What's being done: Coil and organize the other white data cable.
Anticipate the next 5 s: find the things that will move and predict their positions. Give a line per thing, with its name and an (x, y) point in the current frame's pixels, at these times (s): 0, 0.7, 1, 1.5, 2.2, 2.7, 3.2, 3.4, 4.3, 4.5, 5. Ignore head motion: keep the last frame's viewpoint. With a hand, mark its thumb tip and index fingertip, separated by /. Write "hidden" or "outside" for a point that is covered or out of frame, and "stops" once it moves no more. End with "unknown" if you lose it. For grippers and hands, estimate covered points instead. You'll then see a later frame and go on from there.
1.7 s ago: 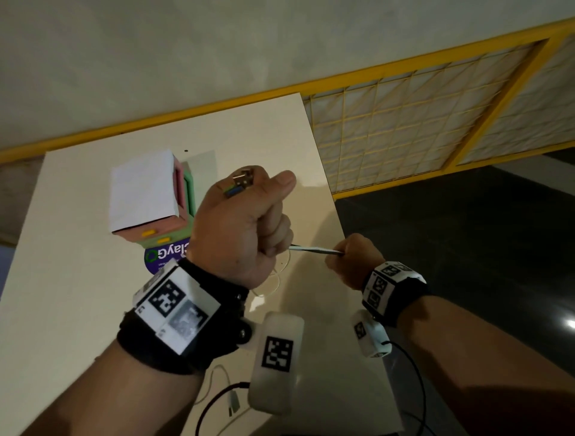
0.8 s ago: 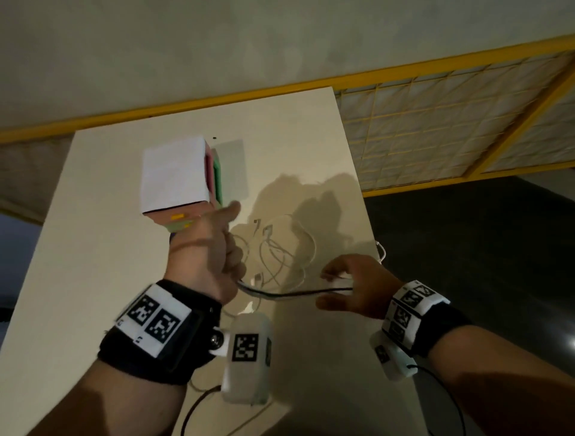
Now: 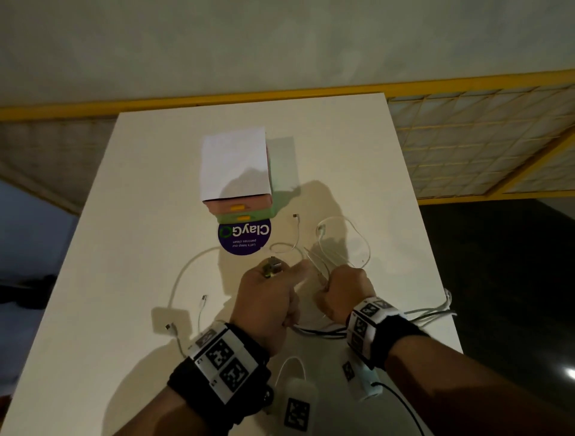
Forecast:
bundle of white and black data cables: (322, 333) (330, 313) (295, 278) (321, 298) (457, 267) outside outside (520, 289) (491, 321) (473, 329) (407, 330)
white data cable: (292, 247) (324, 231) (309, 236) (342, 244) (473, 247) outside hidden hidden hidden hidden hidden
left hand: (307, 264)/(277, 287) (312, 228)/(313, 243) (266, 221)/(267, 242) (329, 235)/(300, 242) (436, 169)/(401, 192) outside outside/(563, 209) (568, 215)/(529, 225) (515, 270)/(503, 294) (472, 257)/(473, 290) (385, 250)/(375, 290)
right hand: (317, 293)/(330, 292) (312, 265)/(299, 267) (296, 294)/(299, 280) (324, 207)/(317, 220) (423, 223)/(408, 239) (511, 231)/(481, 250) (545, 269)/(491, 237) (495, 312)/(472, 294) (465, 327)/(470, 344) (466, 348)/(477, 356) (408, 333)/(422, 351)

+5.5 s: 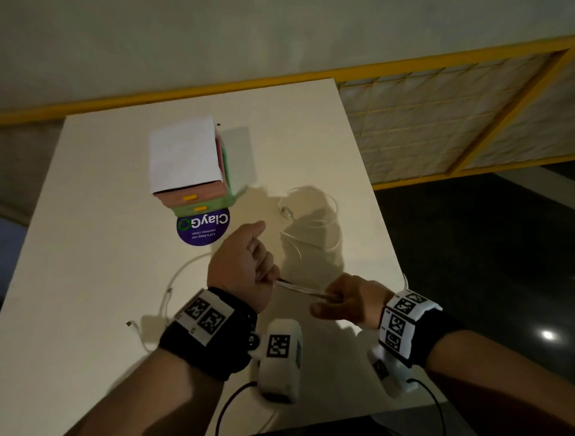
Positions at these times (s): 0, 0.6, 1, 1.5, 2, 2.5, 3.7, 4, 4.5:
bundle of white and black data cables: (305, 290) (295, 295) (296, 286) (255, 212) (310, 283) (308, 284) (275, 296) (324, 295) (427, 250)
white data cable: (310, 225) (294, 226) (289, 220) (295, 240) (326, 235) (321, 238) hidden hidden hidden
left hand: (264, 228)/(248, 254) (276, 247)/(249, 269) (273, 226)/(248, 248) (283, 198)/(275, 222) (270, 205)/(236, 218) (270, 207)/(235, 221) (273, 245)/(249, 239) (318, 237)/(319, 223) (445, 171)/(448, 176)
right hand: (308, 306)/(340, 317) (300, 230)/(306, 231) (298, 213)/(298, 218) (287, 250)/(304, 259) (337, 214)/(355, 219) (344, 207)/(325, 221) (278, 264)/(291, 273) (351, 210)/(342, 223) (495, 145)/(475, 198)

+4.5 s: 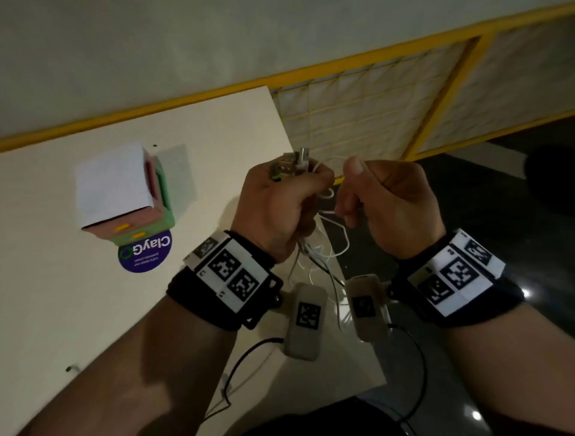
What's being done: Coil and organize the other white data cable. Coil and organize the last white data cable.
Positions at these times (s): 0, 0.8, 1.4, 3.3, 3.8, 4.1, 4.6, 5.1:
bundle of white and black data cables: (316, 256) (386, 245) (340, 231) (280, 248) (235, 288) (208, 294) (210, 289) (219, 246)
white data cable: (74, 369) (74, 369) (74, 369) (74, 369) (74, 369) (74, 369) (183, 367) (163, 297)
left hand: (326, 179)/(321, 187) (378, 155)/(354, 181) (349, 168)/(326, 191) (174, 185)/(159, 216) (150, 211)/(143, 245) (138, 240)/(127, 266) (141, 233)/(131, 258) (153, 216)/(133, 238)
right hand: (353, 155)/(345, 205) (370, 223)/(352, 200) (330, 241)/(337, 255) (333, 259)/(340, 270) unknown

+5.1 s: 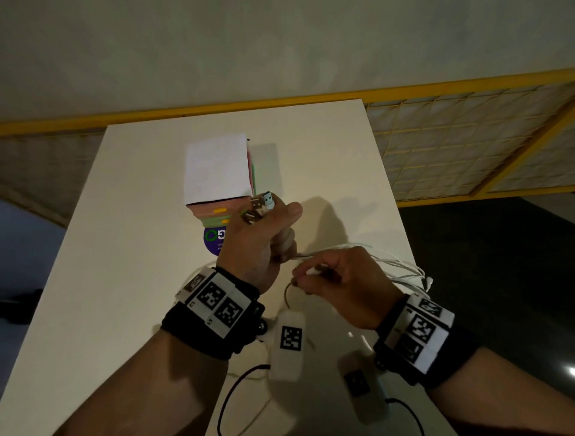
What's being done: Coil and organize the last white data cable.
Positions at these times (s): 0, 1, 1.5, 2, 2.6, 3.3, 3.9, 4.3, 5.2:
bundle of white and black data cables: (359, 252) (291, 215) (348, 234) (404, 237) (448, 233) (458, 235) (432, 232) (349, 237) (297, 256)
white data cable: (289, 289) (302, 246) hidden hidden hidden hidden hidden hidden hidden
left hand: (299, 208)/(273, 226) (286, 178)/(292, 187) (343, 169)/(335, 185) (423, 197)/(400, 202) (486, 155)/(461, 165) (512, 152)/(491, 163) (439, 171)/(411, 190) (306, 162)/(317, 175) (293, 196)/(288, 196)
right hand: (298, 278)/(292, 274) (306, 227)/(311, 237) (327, 251)/(332, 195) (385, 241)/(392, 253) (430, 255)/(446, 279) (432, 267)/(443, 284) (392, 240)/(422, 257) (361, 238)/(372, 266) (316, 255)/(338, 269)

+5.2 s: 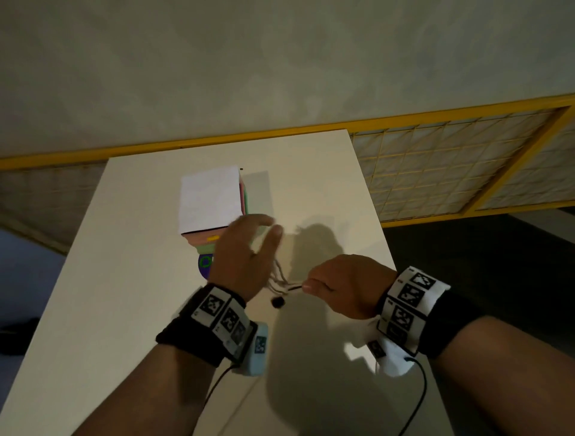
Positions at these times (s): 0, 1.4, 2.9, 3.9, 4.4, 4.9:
bundle of white and black data cables: (283, 283) (277, 248) (277, 251) (286, 261) (291, 276) (280, 255)
left hand: (277, 227)/(274, 226) (284, 227)/(282, 211) (287, 233)/(313, 207) (313, 244)/(288, 250) (314, 290)/(302, 289) (302, 250)/(310, 271)
right hand: (300, 282)/(322, 295) (291, 274)/(293, 297) (296, 244)/(288, 242) (301, 296)/(288, 303) (298, 260)/(291, 262) (286, 218)/(279, 221)

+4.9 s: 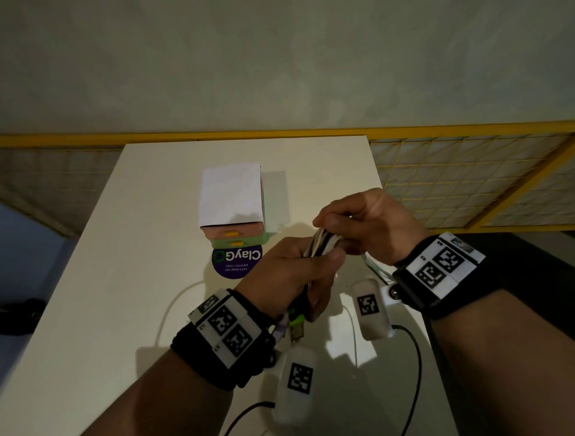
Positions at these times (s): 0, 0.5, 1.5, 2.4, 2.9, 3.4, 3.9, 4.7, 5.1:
bundle of white and black data cables: (314, 256) (281, 230) (301, 258) (310, 256) (298, 256) (260, 237) (285, 229) (285, 269) (284, 254)
left hand: (340, 254)/(341, 275) (309, 227)/(304, 205) (318, 281)/(307, 292) (323, 266)/(339, 283) (310, 237)/(329, 287) (267, 216)/(284, 182) (304, 245)/(309, 221) (310, 252)/(324, 258) (297, 256)/(310, 265)
right hand: (323, 220)/(317, 222) (286, 281)/(300, 303) (315, 216)/(306, 225) (305, 204)/(347, 217) (295, 223)/(286, 211) (290, 237)/(284, 260) (298, 281)/(284, 279) (304, 221)/(309, 225) (304, 212)/(310, 228)

